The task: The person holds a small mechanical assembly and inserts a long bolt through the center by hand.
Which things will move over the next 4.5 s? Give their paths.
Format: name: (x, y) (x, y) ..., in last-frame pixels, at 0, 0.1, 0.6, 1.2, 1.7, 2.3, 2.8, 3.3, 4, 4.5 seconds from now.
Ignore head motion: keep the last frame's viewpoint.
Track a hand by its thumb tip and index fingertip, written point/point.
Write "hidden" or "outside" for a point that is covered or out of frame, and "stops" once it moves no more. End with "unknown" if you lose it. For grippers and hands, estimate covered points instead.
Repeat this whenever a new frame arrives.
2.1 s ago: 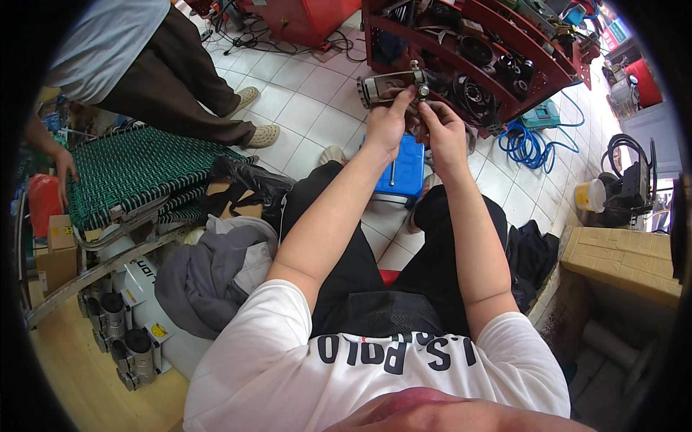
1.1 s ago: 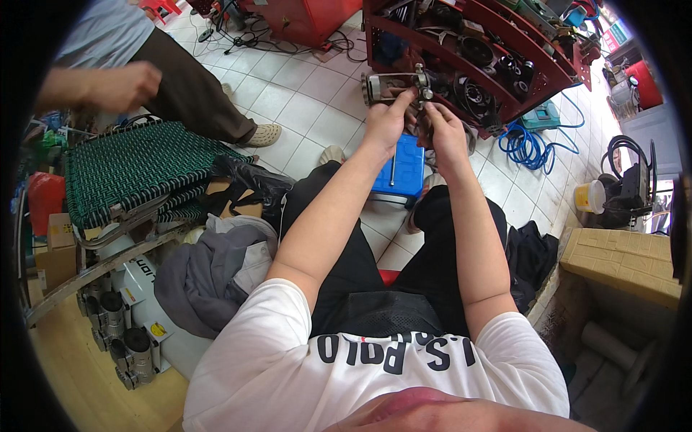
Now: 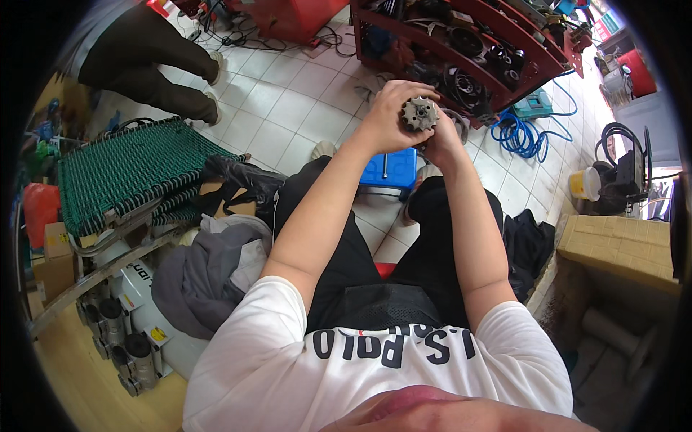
metal puller assembly with sprocket: (418, 114) (417, 114) (413, 112) (364, 75) (377, 78) (369, 78) (396, 96) (401, 104) stops
long steel bolt: (385, 164) (385, 164) (385, 164) (385, 164) (385, 164) (417, 63) (455, 58) (442, 68) (428, 69) (431, 68)
left hand: (429, 130)/(434, 97) (430, 134)/(433, 100) (433, 132)/(425, 100) (399, 79)/(374, 62) (406, 80)/(384, 65) (395, 77)/(374, 64) (421, 103)/(401, 85) (424, 112)/(407, 93) stops
right hand: (427, 98)/(410, 100) (426, 98)/(408, 101) (430, 93)/(404, 99) (379, 169)/(393, 165) (383, 173)/(393, 173) (430, 63)/(442, 62) (499, 46)/(496, 43) (455, 47)/(461, 42) (434, 55)/(445, 44) (436, 59)/(433, 50)

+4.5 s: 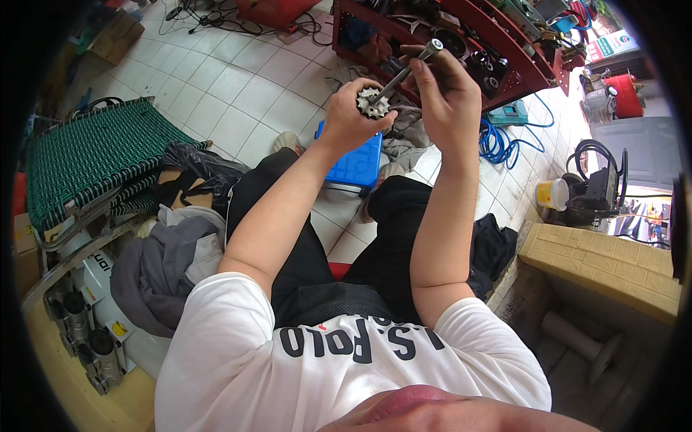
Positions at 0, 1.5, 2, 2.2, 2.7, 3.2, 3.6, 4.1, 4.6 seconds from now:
metal puller assembly with sprocket: (372, 104) (378, 107) stops
left hand: (394, 116)/(379, 93) (401, 122)/(387, 100) stops
right hand: (414, 62)/(412, 51) (411, 68)/(404, 54) (409, 65)/(411, 52) (409, 68)/(408, 54) (412, 70)/(404, 55) (409, 69)/(411, 51) (405, 73)/(408, 54) (408, 78)/(413, 68) (416, 76)/(404, 59)

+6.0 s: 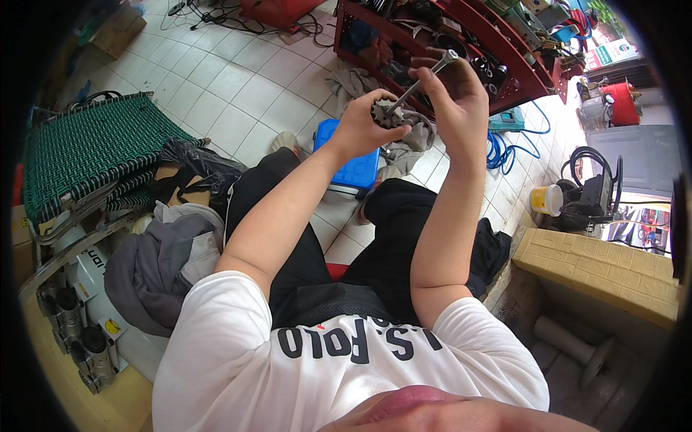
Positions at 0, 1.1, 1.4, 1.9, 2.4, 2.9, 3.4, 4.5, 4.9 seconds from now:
right hand: (424, 73)/(426, 65) (418, 73)/(430, 74) (416, 75)/(419, 67) (413, 75)/(418, 67) (422, 75)/(418, 63) (414, 76)/(421, 77) (416, 73)/(413, 64) (409, 76)/(416, 66) (405, 77)/(403, 68)

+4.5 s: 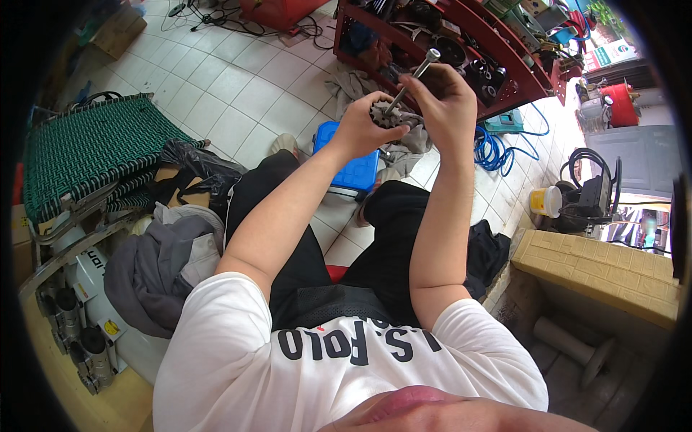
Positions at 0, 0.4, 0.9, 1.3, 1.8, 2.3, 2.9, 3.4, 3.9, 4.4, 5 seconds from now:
metal puller assembly with sprocket: (385, 114) (386, 114) (383, 114) (388, 125) (384, 148) (379, 158) (380, 161) (380, 161) (379, 162) (375, 160) (375, 148)
long steel bolt: (411, 82) (412, 82) (407, 76) (417, 89) (421, 95) (418, 92) (420, 94) (420, 96) (419, 100) (416, 105) (422, 104)
left hand: (407, 132)/(397, 112) (407, 131)/(398, 111) (408, 130)/(399, 111) (408, 144)/(402, 124) (409, 153)/(411, 135) (402, 142)/(412, 144) (403, 140)/(409, 146) (406, 137)/(409, 146) (407, 141)/(408, 149) (408, 148)/(403, 149) (407, 151)/(400, 137)
right hand: (408, 78)/(415, 68) (404, 80)/(403, 70) (412, 77)/(409, 66) (417, 82)/(417, 79) (422, 83)/(417, 80) (427, 80)/(420, 78) (423, 83)/(419, 82) (420, 83)/(418, 83) (419, 85)/(417, 88) (425, 88)/(419, 89) (429, 90)/(424, 85)

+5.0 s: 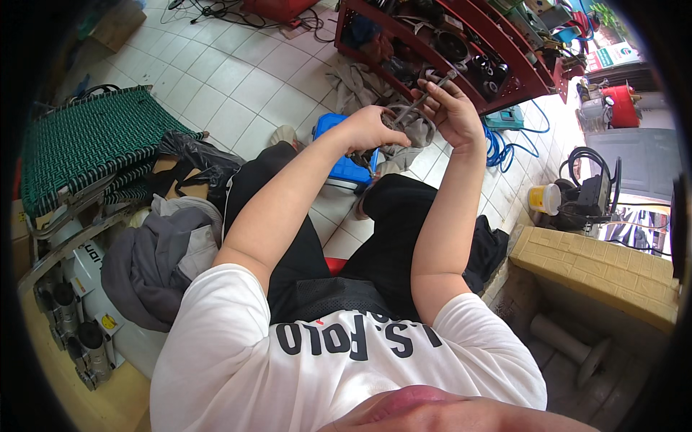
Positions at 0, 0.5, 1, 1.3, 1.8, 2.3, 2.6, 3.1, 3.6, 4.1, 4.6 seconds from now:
metal puller assembly with sprocket: (376, 140) (376, 139) (372, 138) (361, 132) (353, 135) (380, 154) (382, 152) (376, 147) (368, 122) (361, 99) (358, 100)
long steel bolt: (424, 97) (421, 93) (419, 96) (411, 90) (403, 95) (406, 95) (405, 94) (404, 95) (357, 69) (339, 36) (323, 48)
left hand: (409, 144)/(401, 130) (409, 142)/(399, 121) (403, 144)/(390, 119) (393, 138)/(376, 111) (385, 140)/(370, 120) (399, 118)/(411, 142) (399, 116)/(410, 140) (407, 138)/(400, 137) (388, 101)/(382, 98) (340, 59)/(355, 68) (333, 54)/(323, 56)
right hand: (432, 83)/(427, 79) (434, 82)/(431, 79) (427, 86)/(420, 81) (420, 81)/(414, 73) (410, 76)/(402, 77) (410, 79)/(399, 82) (413, 78)/(397, 81) (424, 76)/(394, 70) (396, 86)/(386, 77) (355, 120)/(364, 87) (359, 120)/(363, 94)

